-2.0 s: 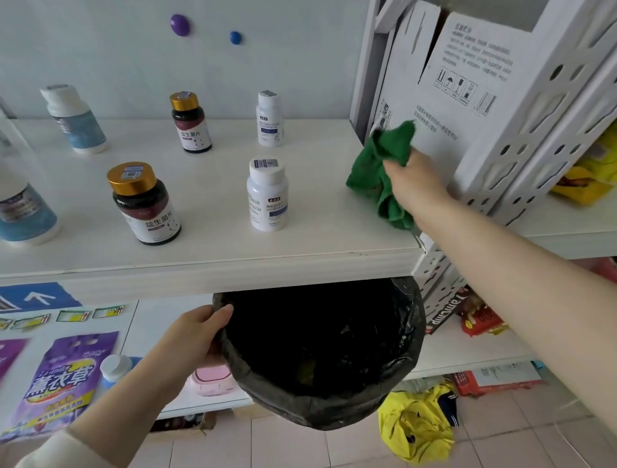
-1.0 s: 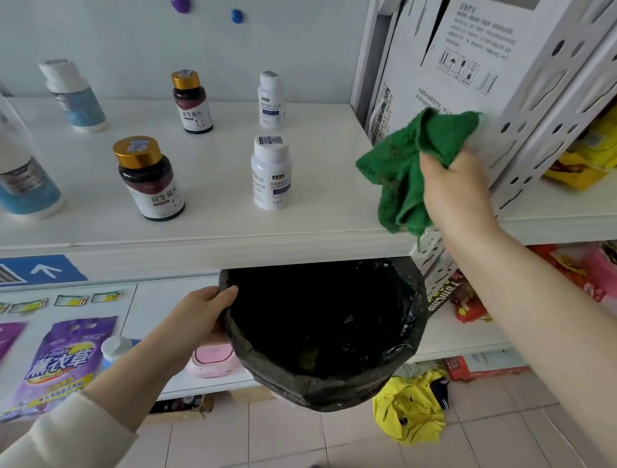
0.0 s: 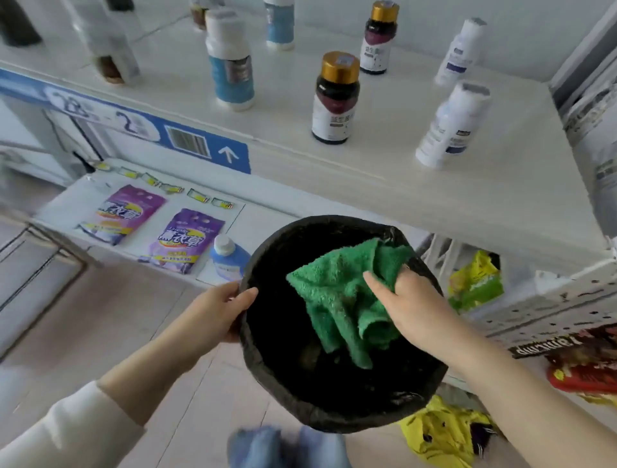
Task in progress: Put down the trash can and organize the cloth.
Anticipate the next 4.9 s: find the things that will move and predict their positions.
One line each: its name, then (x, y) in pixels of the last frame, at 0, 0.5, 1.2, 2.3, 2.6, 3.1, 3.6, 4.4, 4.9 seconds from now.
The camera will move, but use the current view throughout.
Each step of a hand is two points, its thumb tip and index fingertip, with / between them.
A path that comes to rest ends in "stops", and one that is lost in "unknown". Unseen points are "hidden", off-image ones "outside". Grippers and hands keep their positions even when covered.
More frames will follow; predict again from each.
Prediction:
black-lined trash can: (341, 323) (108, 335) outside (45, 278) (59, 276) (70, 275) stops
green cloth: (347, 294) (68, 313) outside (43, 265) (60, 272) (57, 275) outside outside outside
left hand: (256, 288)/(263, 302) outside outside outside (12, 292)/(17, 296) (24, 292)/(28, 295) outside/(1, 266) outside outside
right hand: (359, 274)/(364, 286) (70, 290)/(92, 301) outside (37, 252)/(61, 257) (55, 262)/(72, 270) (54, 266)/(67, 274) outside/(4, 250) outside outside

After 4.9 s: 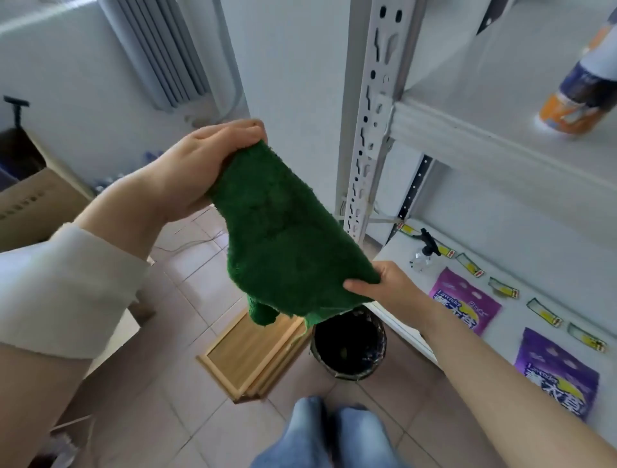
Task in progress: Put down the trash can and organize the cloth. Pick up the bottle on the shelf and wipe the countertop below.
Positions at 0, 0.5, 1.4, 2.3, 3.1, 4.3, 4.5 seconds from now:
green cloth: (284, 241) (320, 235) (586, 161) outside outside (586, 131) outside
large white bottle with navy and orange label: (583, 89) (583, 89) (583, 89) (584, 94) outside (552, 21) (565, 80)
left hand: (264, 133)/(259, 160) (249, 163)/(258, 184) (550, 88)/(538, 106) outside outside outside outside
right hand: (336, 287)/(336, 282) (377, 207)/(371, 212) outside outside outside (562, 118)/(544, 91) outside

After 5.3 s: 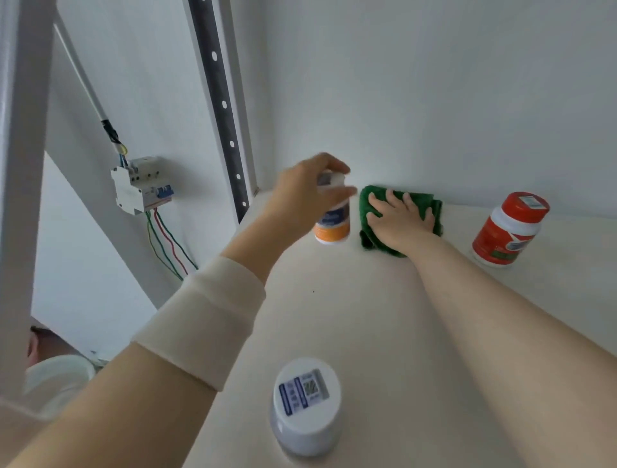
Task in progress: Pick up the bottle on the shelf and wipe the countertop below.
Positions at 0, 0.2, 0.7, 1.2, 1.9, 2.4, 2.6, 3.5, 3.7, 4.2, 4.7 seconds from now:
green cloth: (397, 220) (350, 232) (413, 273) (229, 296) (336, 208) (367, 223) (376, 237) (429, 293) (444, 312) (459, 367) (462, 442)
small white bottle with navy and orange label: (332, 208) (283, 157) (279, 162) (228, 137) (241, 152) (277, 177) (292, 185) (347, 239) (349, 240) (357, 258) (357, 258)
left hand: (353, 183)/(347, 167) (291, 114)/(285, 98) (287, 112)/(279, 94) (232, 76)/(225, 59) (242, 102)/(236, 86) (284, 133)/(280, 114) (301, 142)/(296, 122) (369, 216)/(368, 195) (370, 215)/(370, 197) outside/(615, 178) outside
right hand: (371, 212)/(369, 192) (328, 225)/(315, 210) (418, 239)/(406, 219) (202, 293)/(175, 282) (319, 200)/(313, 187) (355, 217)/(344, 202) (359, 235)/(352, 216) (403, 280)/(410, 250) (405, 304)/(422, 269) (412, 361)/(424, 312) (468, 407)/(450, 396)

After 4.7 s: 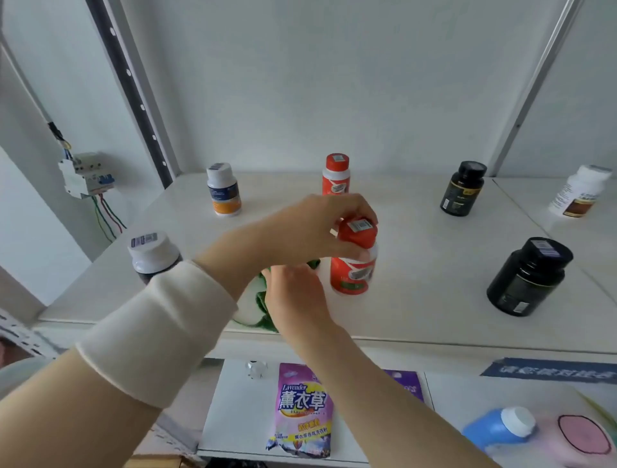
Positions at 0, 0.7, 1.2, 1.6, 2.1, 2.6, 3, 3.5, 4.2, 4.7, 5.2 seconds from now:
green cloth: (275, 294) (363, 236) (316, 224) (265, 295) (372, 238) (323, 257) (294, 373) (327, 309) (277, 341) (309, 342) (459, 316)
large red and white bottle: (354, 256) (240, 145) (226, 166) (221, 160) (270, 180) (244, 179) (248, 189) (283, 201) (260, 198) (262, 212) (354, 261)
left hand: (367, 252)/(380, 224) (252, 126)/(251, 96) (236, 149)/(234, 120) (233, 142)/(232, 111) (284, 163)/(286, 130) (258, 161)/(258, 126) (263, 170)/(263, 135) (299, 191)/(302, 160) (278, 182)/(280, 148) (281, 194)/(283, 160) (369, 254)/(373, 224)
right hand: (273, 270)/(273, 273) (352, 231)/(343, 216) (309, 207)/(292, 197) (265, 293)/(238, 293) (367, 222)/(353, 211) (319, 237)/(293, 230) (292, 362)/(252, 361) (325, 304)/(295, 295) (270, 331)/(238, 339) (304, 333)/(266, 328) (454, 282)/(433, 265)

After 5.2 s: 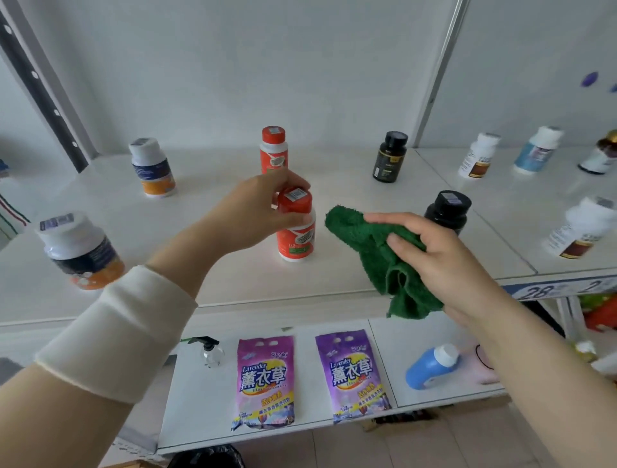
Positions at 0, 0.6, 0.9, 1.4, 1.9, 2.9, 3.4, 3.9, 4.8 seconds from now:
green cloth: (388, 259) (499, 179) (447, 198) (428, 218) (415, 266) (423, 221) (530, 259) (476, 185) (410, 187)
large red and white bottle: (296, 224) (319, 226) stops
large black bottle: (446, 212) (446, 212) (422, 190) (380, 133) (379, 124) (421, 156) (427, 197) (448, 222) (448, 222)
small black bottle with gold label: (389, 157) (389, 157) (389, 157) (389, 157) (389, 157) (389, 157) (389, 157) (389, 157) (374, 88)
left hand: (310, 217)/(312, 189) (484, 222)/(454, 176) (444, 182)/(427, 156) (401, 113)/(383, 95) (401, 99)/(382, 77) (446, 135)/(425, 114) (447, 185)/(434, 160) (502, 199)/(455, 169) (385, 68)/(381, 58)
right hand: (383, 232)/(364, 216) (505, 157)/(498, 135) (453, 176)/(440, 164) (416, 207)/(401, 191) (403, 266)/(392, 267) (413, 205)/(391, 197) (500, 239)/(497, 233) (482, 167)/(467, 150) (398, 186)/(388, 177)

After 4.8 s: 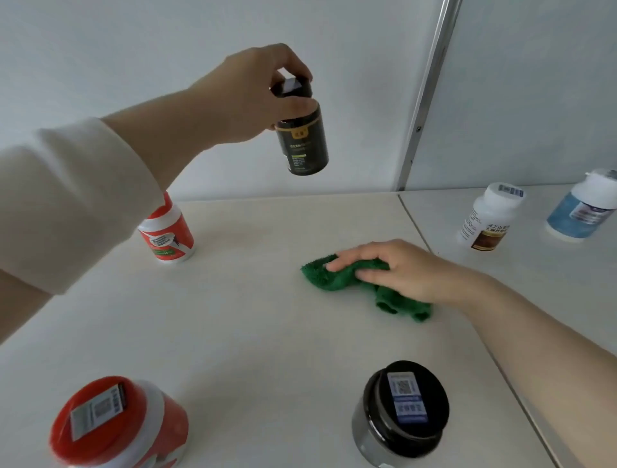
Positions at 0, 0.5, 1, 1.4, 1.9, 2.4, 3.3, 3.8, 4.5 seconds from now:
green cloth: (364, 283) (313, 263) (276, 219) (351, 290) (397, 262) (455, 347) outside outside outside
large black bottle: (400, 417) (400, 417) (400, 417) (400, 417) (400, 417) (400, 417) outside outside hidden
small black bottle with gold label: (300, 127) (286, 140) (264, 134) (303, 186) (334, 214) (340, 221) stops
left hand: (312, 97)/(311, 78) (298, 114)/(298, 91) (275, 102)/(274, 78) (319, 162)/(322, 140) (351, 199)/(353, 179) (452, 194)/(428, 148) (408, 426)/(395, 339) (415, 409)/(400, 334) outside
right hand: (350, 274)/(325, 270) (308, 260)/(279, 258) (270, 217)/(246, 216) (345, 287)/(335, 301) (388, 254)/(363, 230) (442, 320)/(404, 299) outside/(505, 467) outside outside

